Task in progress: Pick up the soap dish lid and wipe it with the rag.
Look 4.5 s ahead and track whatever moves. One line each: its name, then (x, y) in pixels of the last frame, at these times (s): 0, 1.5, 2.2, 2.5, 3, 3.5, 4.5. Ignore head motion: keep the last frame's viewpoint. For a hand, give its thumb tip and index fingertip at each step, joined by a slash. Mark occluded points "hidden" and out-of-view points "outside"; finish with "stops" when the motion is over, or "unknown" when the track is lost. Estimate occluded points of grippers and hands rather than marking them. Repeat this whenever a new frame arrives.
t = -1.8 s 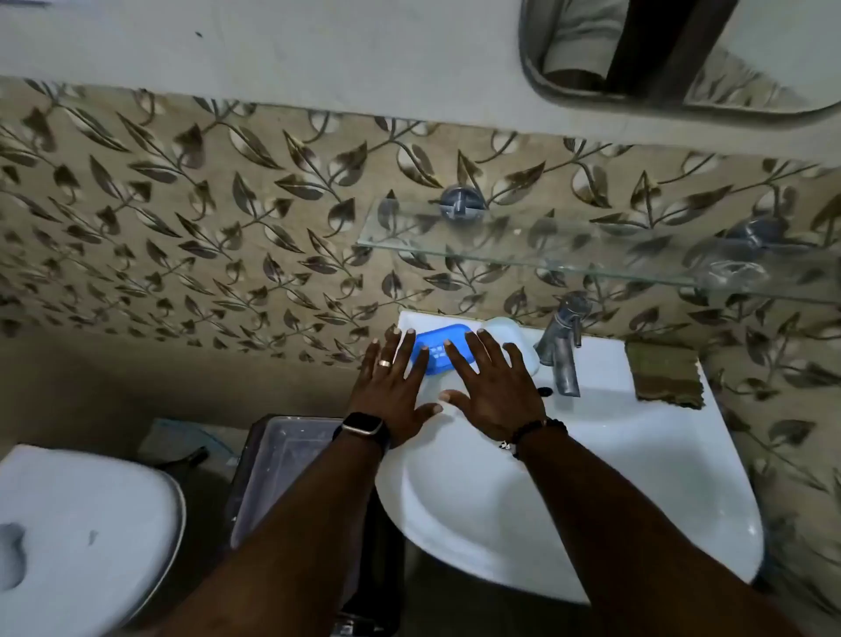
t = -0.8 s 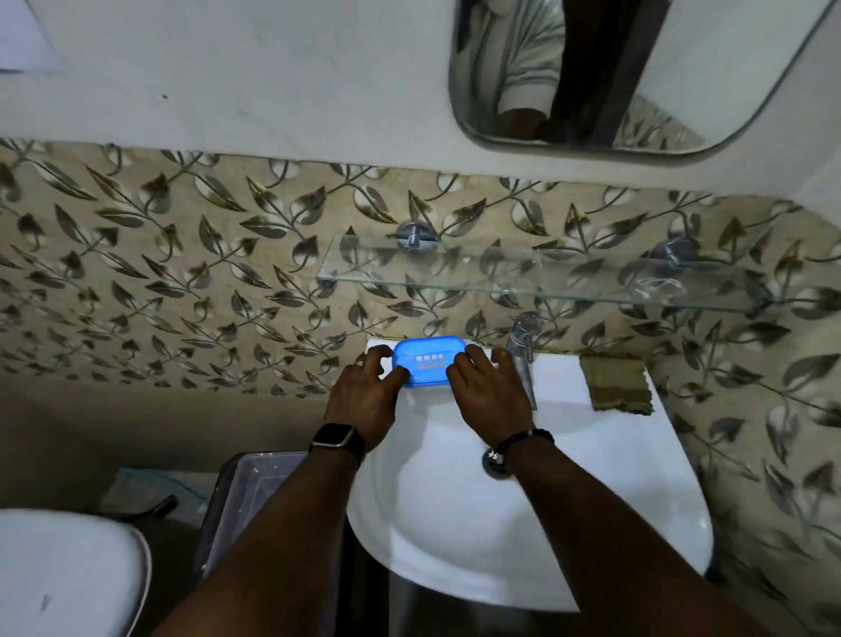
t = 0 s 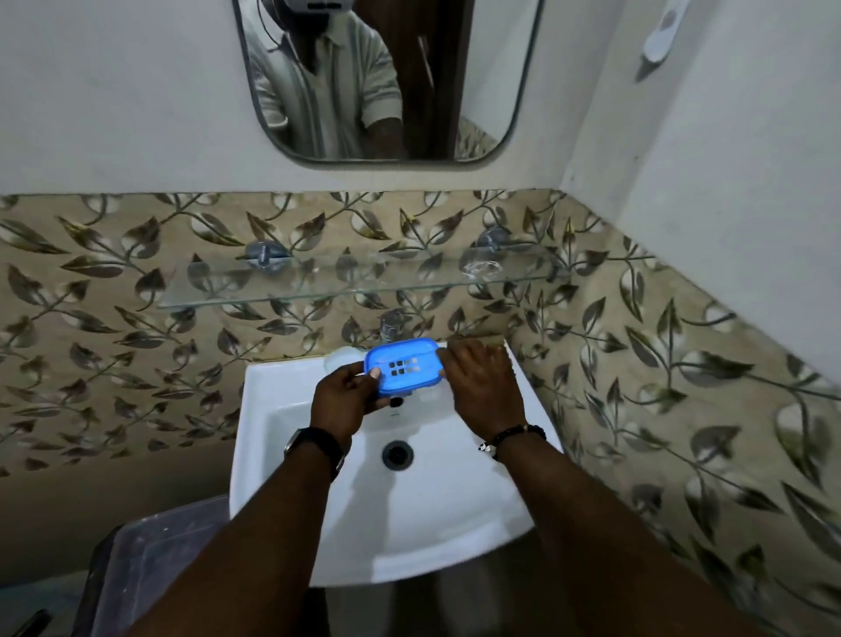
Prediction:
blue slotted soap dish piece: (403, 366) (415, 358) (381, 364) (379, 350) (381, 329) (365, 329) (368, 340)
olive-brown rag: (478, 344) (459, 301) (386, 330) (378, 323) (371, 329) (364, 339) (385, 335)
left hand: (378, 373)/(378, 368) (387, 364)/(391, 358) (369, 357)/(374, 352) (355, 347)/(363, 342) (343, 339)/(349, 333) (332, 341)/(338, 337) (334, 344)/(338, 338)
right hand: (457, 367)/(448, 352) (472, 320)/(464, 311) (393, 357)/(380, 352) (395, 344)/(368, 332) (382, 359)/(351, 351) (379, 363)/(362, 363) (402, 348)/(391, 337)

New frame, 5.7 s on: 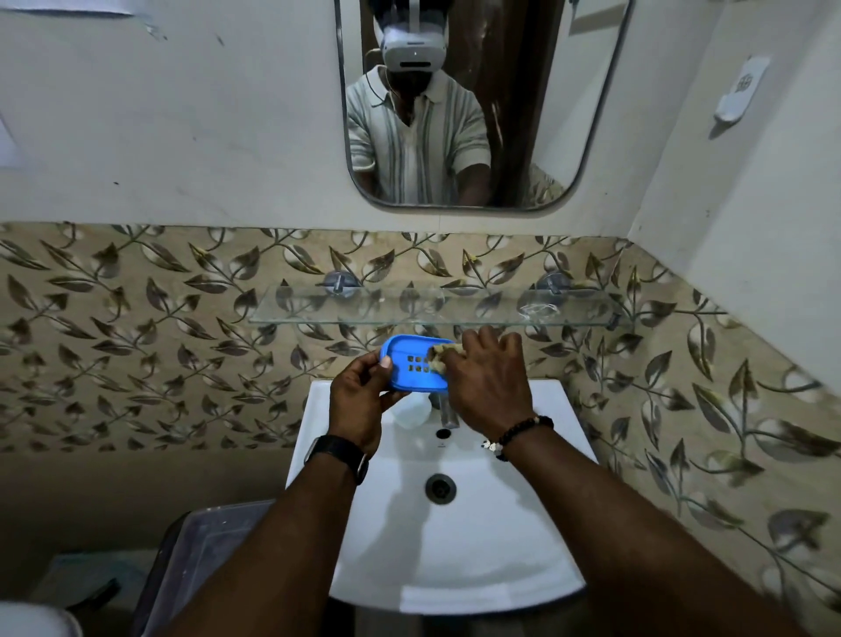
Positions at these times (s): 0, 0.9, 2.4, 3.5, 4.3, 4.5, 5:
blue slotted soap dish piece: (420, 364) (419, 377) (463, 378) (470, 352) (432, 365) (440, 347) (421, 344)
olive-brown rag: (444, 357) (442, 371) (486, 340) (429, 354) (441, 352) (424, 364) (470, 394)
left hand: (387, 362)/(391, 359) (397, 370)/(407, 364) (429, 383)/(442, 381) (424, 378)/(424, 373) (414, 368)/(422, 368) (402, 364)/(409, 361) (379, 353)/(384, 344)
right hand: (455, 370)/(454, 364) (456, 388)/(448, 369) (485, 345)/(480, 332) (445, 388)/(424, 362) (447, 378)/(431, 348) (432, 384)/(407, 357) (476, 374)/(465, 370)

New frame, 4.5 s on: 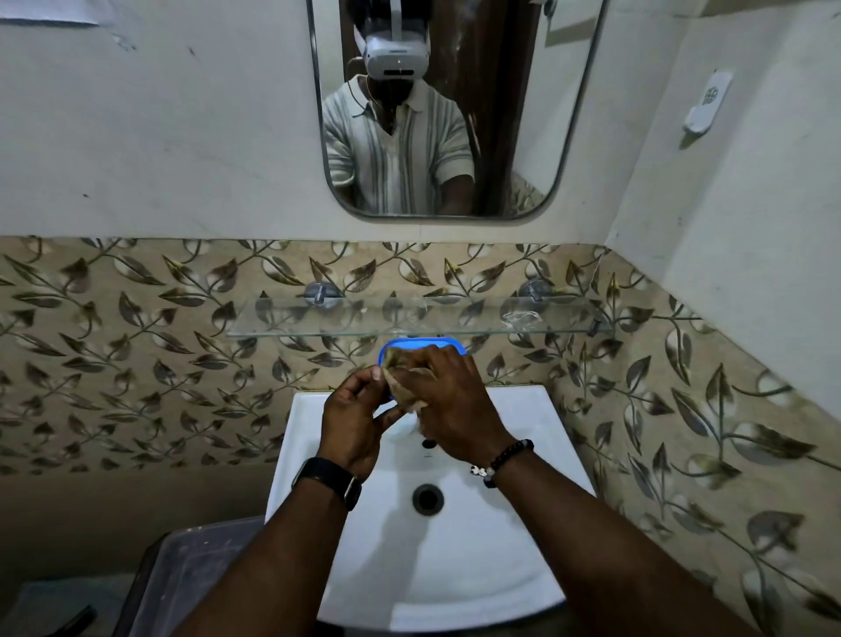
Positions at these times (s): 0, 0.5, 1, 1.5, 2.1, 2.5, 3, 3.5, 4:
blue slotted soap dish piece: (422, 357) (402, 355) (425, 371) (408, 374) (429, 372) (375, 386) (367, 388) (357, 408) (378, 402)
olive-brown rag: (406, 376) (455, 404) (462, 413) (450, 424) (394, 389) (449, 362) (417, 422) (408, 434) (493, 405)
left hand: (384, 376)/(391, 373) (360, 366)/(365, 356) (378, 383)/(384, 355) (371, 385)/(366, 368) (380, 396)/(379, 377) (343, 405)/(340, 392) (330, 403)/(328, 387) (320, 417)/(317, 404) (340, 414)/(338, 403)
right hand: (414, 396)/(388, 369) (459, 384)/(448, 380) (458, 359)/(442, 361) (439, 377)/(442, 353) (409, 400)/(384, 379) (454, 370)/(447, 355) (399, 400)/(413, 378) (394, 403)/(404, 417) (497, 382)/(496, 376)

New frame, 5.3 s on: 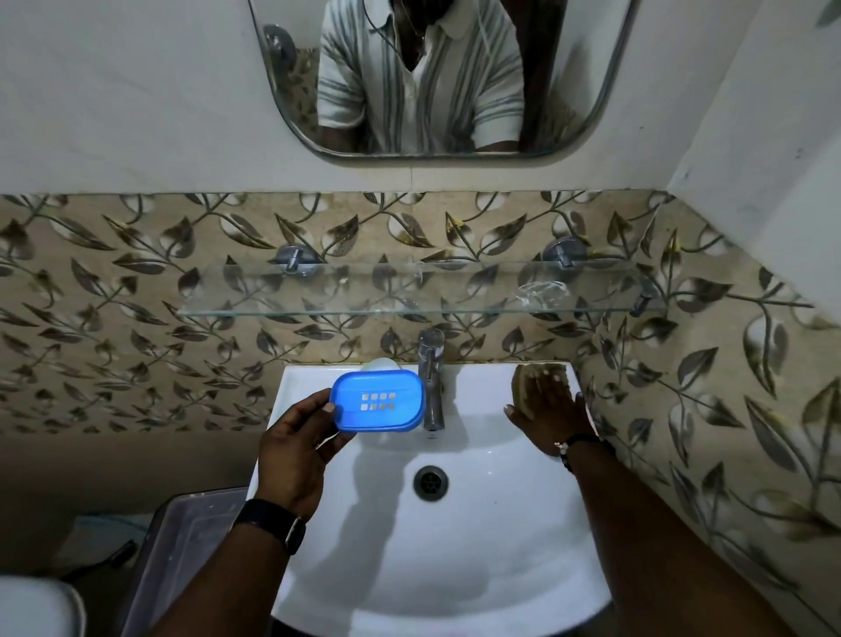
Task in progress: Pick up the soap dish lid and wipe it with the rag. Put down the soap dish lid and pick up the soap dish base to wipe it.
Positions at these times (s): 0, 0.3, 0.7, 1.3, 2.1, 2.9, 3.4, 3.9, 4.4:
blue slotted soap dish piece: (377, 401) (384, 397) (374, 396) (303, 405) (320, 390) stops
white soap dish piece with yellow pattern: (382, 366) (382, 366) (382, 366) (382, 366) (382, 366) (382, 366) (376, 386) (375, 420) (367, 467)
left hand: (332, 410)/(333, 395) (338, 409)/(338, 395) (327, 410)/(326, 393) (265, 420)/(260, 406) (313, 426)/(299, 399) (349, 443)/(359, 409) (364, 419)/(379, 411) (361, 460)/(368, 445) (351, 485)/(352, 449)
right hand: (508, 409)/(531, 372) (508, 381)/(522, 371) (412, 391)/(417, 365) (324, 422)/(335, 418) (344, 400)/(343, 405) (383, 424)/(386, 426) (395, 431)/(392, 435) (396, 484)/(384, 485) (366, 501)/(366, 509)

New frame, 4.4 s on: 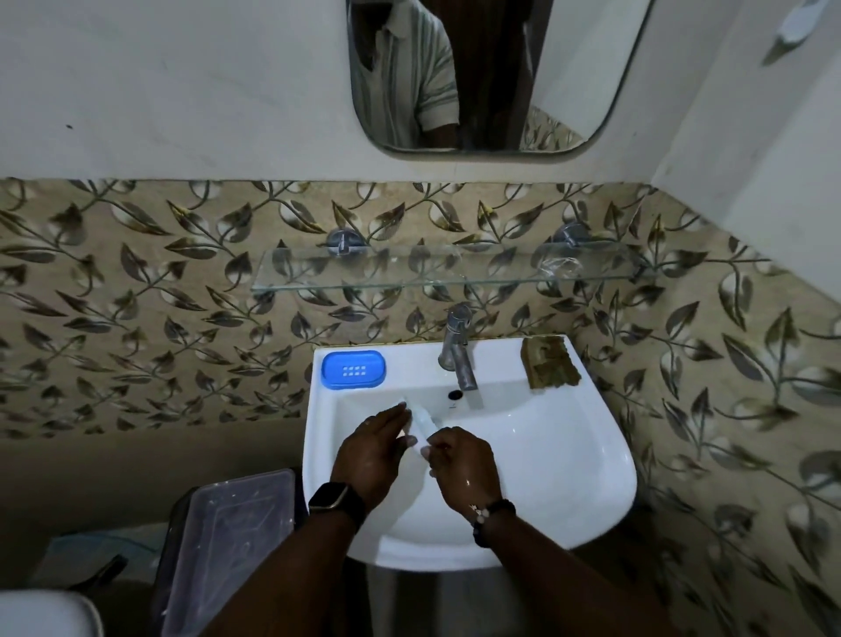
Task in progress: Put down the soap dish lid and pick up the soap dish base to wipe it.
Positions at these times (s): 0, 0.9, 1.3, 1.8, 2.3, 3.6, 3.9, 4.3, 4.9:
white soap dish piece with yellow pattern: (422, 422) (431, 403) (423, 411) (432, 413) (458, 392) (473, 371) (457, 377) (438, 378) (433, 375)
olive-brown rag: (549, 361) (549, 361) (549, 361) (549, 361) (543, 351) (448, 372) (452, 374) (437, 382) (433, 376)
left hand: (409, 437)/(406, 408) (423, 397)/(419, 378) (381, 396)/(389, 398) (390, 411)/(396, 408) (420, 401)/(422, 399) (446, 391)/(451, 385) (428, 389)/(435, 388) (402, 382)/(411, 384) (396, 380)/(402, 379)
right hand: (427, 448)/(428, 454) (439, 424)/(437, 428) (460, 438)/(458, 444) (477, 434)/(460, 422) (549, 381)/(540, 344) (466, 390)/(447, 389) (487, 377)/(465, 369) (463, 381)/(436, 388) (459, 369)/(458, 377)

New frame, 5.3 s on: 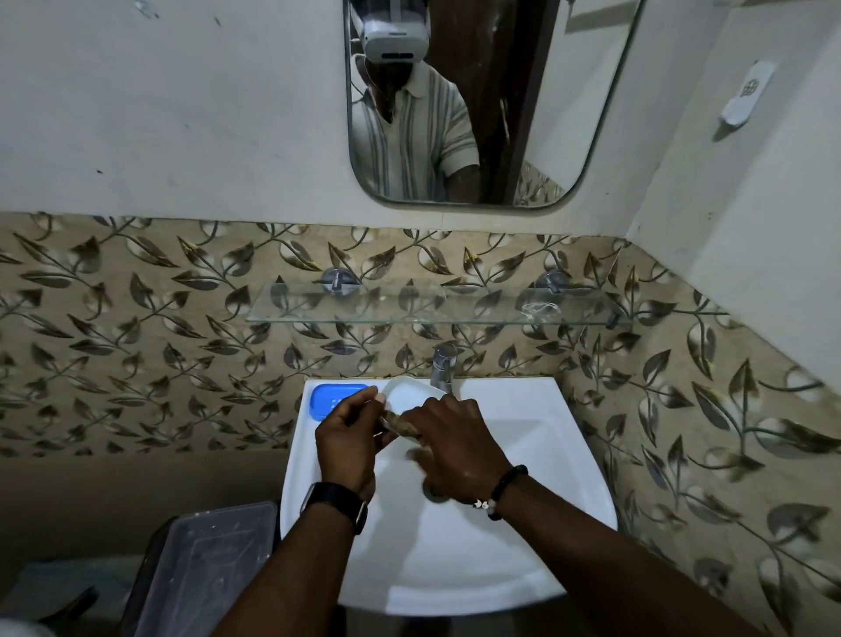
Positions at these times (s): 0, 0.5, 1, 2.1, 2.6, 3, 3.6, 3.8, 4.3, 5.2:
white soap dish piece with yellow pattern: (414, 401) (433, 417) (437, 410) (457, 429) (452, 409) (440, 394) (417, 407) (421, 409) (419, 407) (418, 415)
olive-brown rag: (401, 424) (451, 374) (451, 372) (437, 388) (459, 375) (479, 407) (446, 391) (410, 409) (406, 412) (514, 395)
left hand: (378, 400)/(379, 392) (405, 411)/(398, 427) (412, 401)/(407, 417) (444, 401)/(447, 402) (435, 392)/(442, 403) (399, 393)/(415, 386) (429, 412)/(406, 369) (444, 433)/(414, 376) (431, 423)/(403, 371) (421, 434)/(385, 387)
right hand: (407, 448)/(406, 428) (456, 384)/(455, 372) (462, 381)/(452, 364) (454, 379)/(435, 374) (481, 363)/(460, 356) (488, 369)/(470, 368) (450, 388)/(450, 377) (415, 411)/(404, 406) (422, 413)/(397, 409) (541, 376)/(516, 375)

